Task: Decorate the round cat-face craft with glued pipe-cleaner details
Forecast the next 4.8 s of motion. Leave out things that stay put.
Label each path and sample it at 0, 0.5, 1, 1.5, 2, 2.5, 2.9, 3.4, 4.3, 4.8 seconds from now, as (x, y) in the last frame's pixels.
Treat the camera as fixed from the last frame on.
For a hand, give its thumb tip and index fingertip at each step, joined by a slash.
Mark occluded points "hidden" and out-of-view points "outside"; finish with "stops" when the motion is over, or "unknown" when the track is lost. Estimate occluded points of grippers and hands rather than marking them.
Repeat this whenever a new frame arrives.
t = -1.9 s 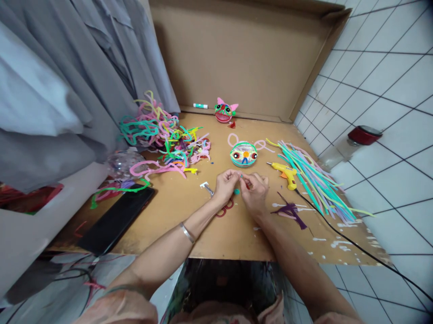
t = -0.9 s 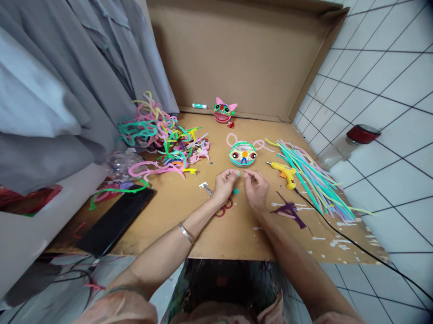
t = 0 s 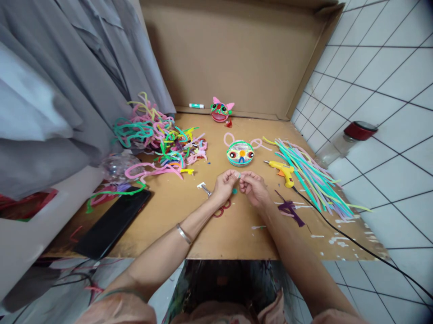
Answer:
small teal pipe-cleaner coil: (239, 176) (241, 177) (237, 171) (238, 173) (236, 176) (239, 171) (239, 173) (240, 171) (239, 182) (238, 185)
left hand: (242, 172)/(240, 180) (241, 173)/(239, 182) (236, 169)/(234, 176) (236, 169)/(232, 181) (238, 169)/(235, 176) (238, 170)/(236, 175) (239, 171)/(236, 176) (242, 173)/(238, 176) (232, 192)/(229, 189) (228, 186)/(231, 186)
right hand: (241, 177)/(242, 176) (239, 180)/(242, 178) (238, 176)/(240, 168) (237, 175)/(238, 171) (237, 174)/(240, 175) (240, 174)/(242, 174) (241, 172)/(242, 175) (242, 171)/(243, 176) (240, 180)/(240, 185) (239, 183)/(239, 187)

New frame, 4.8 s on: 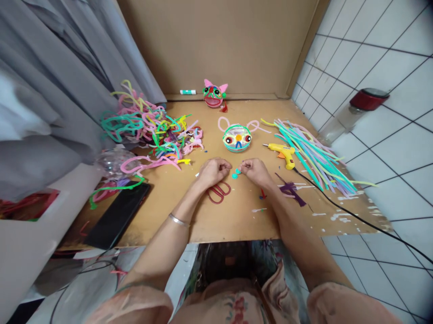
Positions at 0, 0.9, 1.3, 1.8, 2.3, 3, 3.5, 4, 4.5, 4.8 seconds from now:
small teal pipe-cleaner coil: (237, 171) (238, 172) (239, 172) (238, 171) (240, 172) (240, 171) (241, 164) (256, 147) (256, 135) (255, 135)
left hand: (227, 173)/(230, 172) (233, 176)/(235, 174) (233, 176)/(233, 174) (232, 175)/(233, 174) (233, 175)/(236, 174) (237, 173)/(239, 172) (240, 175)/(239, 172) (237, 166)/(234, 163) (221, 142)/(214, 136) (226, 143)/(220, 137)
right hand: (238, 169)/(238, 173) (244, 174)/(235, 173) (241, 176)/(238, 173) (242, 175)/(238, 173) (240, 175)/(237, 173) (239, 174)/(238, 173) (241, 162)/(243, 165) (256, 146)/(258, 149) (256, 132)/(256, 137) (255, 133)/(254, 137)

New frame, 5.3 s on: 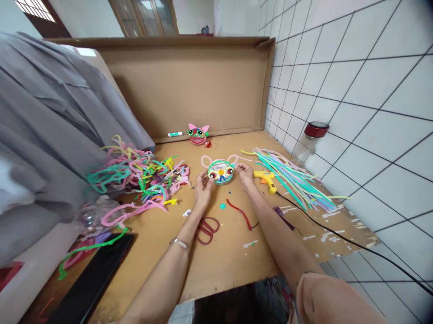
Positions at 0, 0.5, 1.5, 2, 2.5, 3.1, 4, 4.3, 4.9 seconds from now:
small teal pipe-cleaner coil: (235, 167) (234, 166) (238, 161) (225, 166) (225, 167) (225, 169) hidden hidden hidden
left hand: (213, 178)/(207, 172) (218, 180)/(208, 172) (219, 181)/(209, 172) stops
right hand: (234, 165)/(235, 168) (234, 166)/(236, 169) (239, 161)/(239, 162) (226, 166)/(226, 164) (228, 166)/(225, 166) stops

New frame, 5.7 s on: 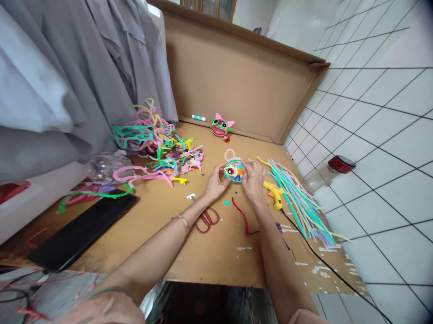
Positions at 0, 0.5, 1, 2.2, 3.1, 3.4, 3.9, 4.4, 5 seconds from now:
small teal pipe-cleaner coil: hidden (244, 167) hidden (235, 193) (243, 174) (242, 174) (239, 176) (239, 176) hidden
right hand: (246, 169)/(240, 163) (247, 168)/(242, 167) (247, 172)/(241, 170) (238, 194)/(234, 194) (245, 175)/(245, 174) (244, 176)/(243, 175) (242, 177)/(240, 176) (241, 178)/(239, 177) (242, 178)/(236, 175)

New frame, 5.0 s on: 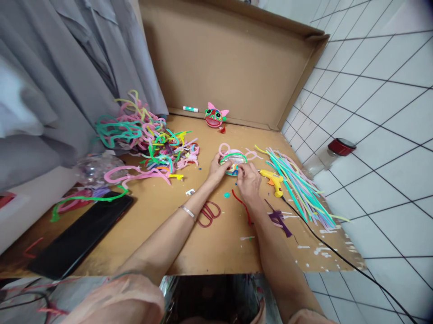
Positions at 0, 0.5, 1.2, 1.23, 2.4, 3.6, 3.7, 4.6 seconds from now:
right hand: (241, 169)/(235, 167) (239, 170)/(236, 167) (240, 168)/(240, 166) (240, 168)/(239, 167) (242, 169)/(237, 168) (237, 167)/(251, 158) unknown

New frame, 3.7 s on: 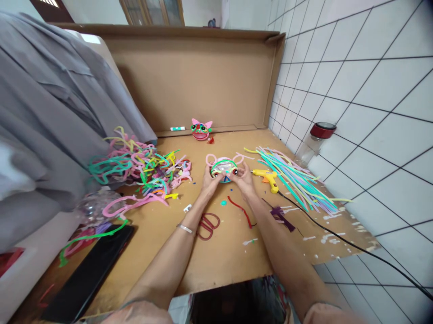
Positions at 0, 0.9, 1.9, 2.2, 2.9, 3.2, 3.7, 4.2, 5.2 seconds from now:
small teal pipe-cleaner coil: hidden hidden hidden hidden hidden hidden (227, 173) (213, 169) (218, 178)
left hand: (224, 172)/(217, 163) (225, 173)/(218, 163) (224, 173)/(219, 164) (217, 168)/(217, 165) (219, 173)/(219, 172) (224, 174)/(226, 168) (226, 175)/(227, 171) (212, 170)/(214, 170) (216, 178)/(217, 178)

